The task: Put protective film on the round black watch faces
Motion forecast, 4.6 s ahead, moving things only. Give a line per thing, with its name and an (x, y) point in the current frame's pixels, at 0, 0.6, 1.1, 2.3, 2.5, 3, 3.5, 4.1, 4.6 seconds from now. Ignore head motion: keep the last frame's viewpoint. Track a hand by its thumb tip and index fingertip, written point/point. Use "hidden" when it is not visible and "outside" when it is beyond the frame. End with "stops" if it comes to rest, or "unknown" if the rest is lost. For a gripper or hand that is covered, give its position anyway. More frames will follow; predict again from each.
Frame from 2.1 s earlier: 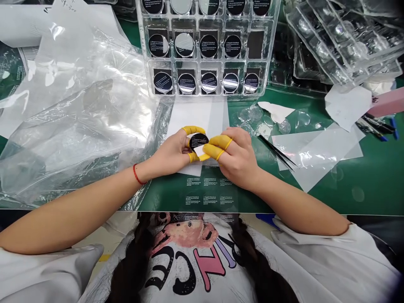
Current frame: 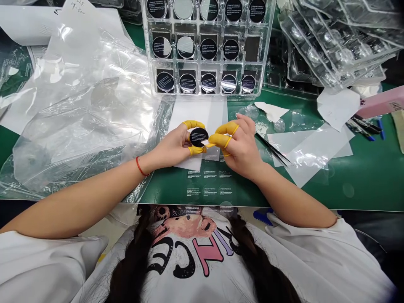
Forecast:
round black watch face: (199, 137) (198, 133) (201, 135) (201, 136) (202, 138) (204, 140) (203, 135) (208, 132) (255, 45)
small white and yellow scraper card: (207, 143) (232, 124) stops
left hand: (207, 152)/(204, 130) (206, 148)/(199, 124) (208, 151)/(200, 126) (206, 152)/(203, 126) (207, 153)/(204, 128) (206, 154)/(205, 130) (208, 149)/(205, 125) (208, 147)/(203, 118) (201, 137)/(195, 114)
right hand: (218, 140)/(207, 141) (227, 126)/(227, 119) (202, 145)/(206, 147) (205, 146)/(208, 147) (202, 148)/(208, 148) (196, 147)/(205, 146) (210, 143)/(209, 134) (195, 133)/(203, 131) (265, 29)/(261, 26)

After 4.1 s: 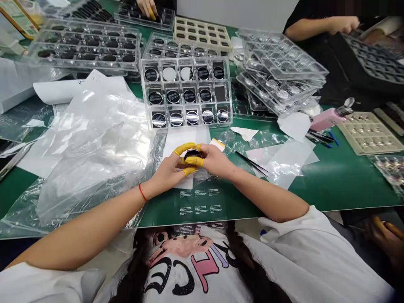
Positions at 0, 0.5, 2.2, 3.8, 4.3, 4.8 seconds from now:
round black watch face: (194, 156) (223, 93) hidden hidden (214, 60) (214, 60)
round black watch face: hidden hidden hidden (253, 46) (207, 83) (211, 81)
round black watch face: hidden hidden hidden (182, 50) (155, 105) (160, 112)
clear plastic tray of black watch faces: (187, 94) (187, 94) (182, 53) stops
clear plastic tray with black pads and silver watch backs: hidden hidden hidden (224, 67) (191, 104) (193, 114)
left hand: (197, 167)/(191, 144) (191, 159)/(185, 142) (189, 160)/(189, 148) (189, 158)/(188, 146) (189, 156)/(186, 145) (189, 155)/(188, 146)
right hand: (185, 157)/(191, 155) (227, 82)/(224, 80) (209, 57)/(214, 51) (273, 72)/(265, 82) (232, 93)/(231, 89) (210, 91)/(210, 83)

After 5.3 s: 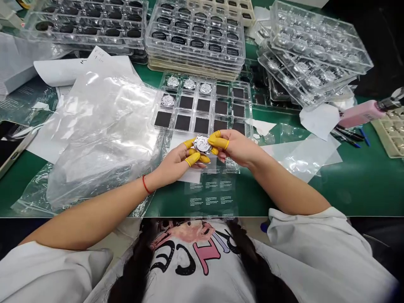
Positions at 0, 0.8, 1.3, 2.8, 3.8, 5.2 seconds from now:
round black watch face: (202, 144) (199, 149) (196, 152) (193, 150) (192, 148) (181, 132)
round black watch face: (167, 101) (167, 101) (167, 101) hidden (167, 75) (167, 75)
clear plastic tray with black pads and silver watch backs: (203, 105) (203, 105) (203, 105) hidden (204, 79) (204, 79)
white wiping cloth: (262, 127) (262, 127) (262, 127) (262, 127) (188, 158) (252, 112)
left hand: (206, 154)/(205, 141) (206, 162)/(201, 130) (207, 163)/(200, 143) (204, 160)/(196, 140) (203, 164)/(196, 141) (195, 146)/(180, 122)
right hand: (200, 139)/(209, 145) (202, 149)/(201, 141) (260, 133)/(260, 126) unknown

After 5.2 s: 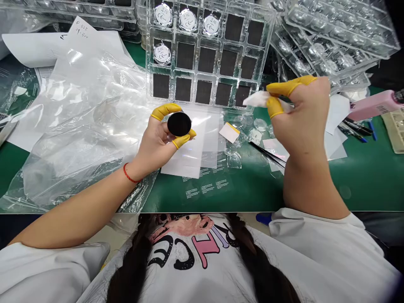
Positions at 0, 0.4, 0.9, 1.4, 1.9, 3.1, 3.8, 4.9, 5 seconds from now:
round black watch face: (179, 124) (183, 126) (174, 116) (182, 129) (183, 128) (194, 140) stops
white wiping cloth: (260, 100) (254, 112) stops
left hand: (195, 140)/(178, 112) (198, 141)/(181, 113) (192, 127)/(172, 103) (198, 139)/(192, 127) (199, 141)/(186, 117) (204, 152)/(198, 126) (205, 155)/(198, 127) (201, 153)/(196, 127) (201, 153)/(196, 128)
right hand: (258, 104)/(256, 94) (210, 143)/(205, 120) (206, 135)/(200, 123) (208, 137)/(200, 133) (205, 137)/(210, 137) (192, 131)/(201, 134) (194, 129)/(201, 134) (233, 135)/(235, 132) (232, 128)/(232, 129)

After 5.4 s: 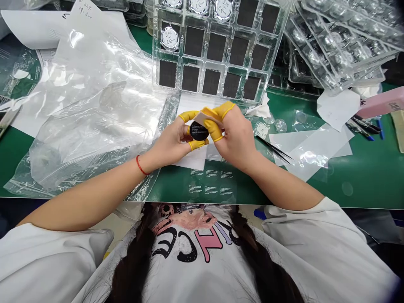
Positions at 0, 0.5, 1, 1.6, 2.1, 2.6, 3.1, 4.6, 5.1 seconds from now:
round black watch face: (199, 130) (197, 129) (196, 126) (206, 70) (201, 63) (196, 56) (190, 49) stops
round black watch face: (170, 38) (170, 38) (170, 38) (170, 38) (170, 38) (167, 40) (198, 122) (191, 135) (196, 132)
small white and yellow scraper card: (207, 118) (200, 135) (230, 122) (239, 124) stops
white wiping cloth: (261, 109) (261, 109) (261, 109) (261, 109) (261, 109) (261, 109) (261, 109) (189, 140) (194, 125)
left hand: (209, 146)/(203, 121) (207, 145)/(203, 121) (204, 141)/(199, 116) (198, 132)/(191, 102) (194, 140)/(210, 127) (199, 134)/(207, 126) (203, 124)/(201, 110) (206, 149)/(202, 125) (207, 144)/(200, 123)
right hand: (206, 122)/(203, 120) (210, 134)/(200, 134) (231, 124)/(227, 117) (201, 68)/(200, 56) (173, 38)/(167, 24) (174, 46)/(165, 22) (204, 117)/(198, 116) (195, 135)/(187, 136) (197, 126)/(189, 124)

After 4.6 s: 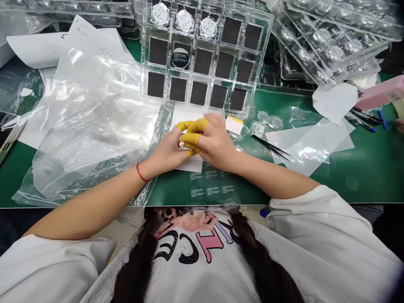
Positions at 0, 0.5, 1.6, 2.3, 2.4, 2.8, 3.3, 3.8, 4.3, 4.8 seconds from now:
round black watch face: (187, 138) (191, 135) (188, 128) (184, 127) (183, 125) (173, 113) (170, 112) (183, 122) (193, 135) (194, 135)
white wiping cloth: (184, 144) (187, 129) (197, 142) (205, 118) (206, 118) (206, 118) (206, 118) (206, 118) hidden hidden
left hand: (202, 151)/(197, 128) (203, 147)/(195, 126) (198, 145)/(190, 118) (198, 140)/(183, 113) (197, 140)/(181, 112) (189, 127)/(171, 101) (184, 119)/(178, 113) (195, 135)/(182, 111) (202, 149)/(196, 123) (203, 149)/(197, 123)
right hand: (190, 138)/(183, 139) (191, 129)/(184, 128) (196, 143)/(188, 141) (212, 115)/(206, 108) (212, 119)/(205, 115) (222, 121)/(217, 103) (219, 120)/(223, 114) (224, 108)/(230, 114) (196, 128)/(201, 130) (195, 131)/(201, 131)

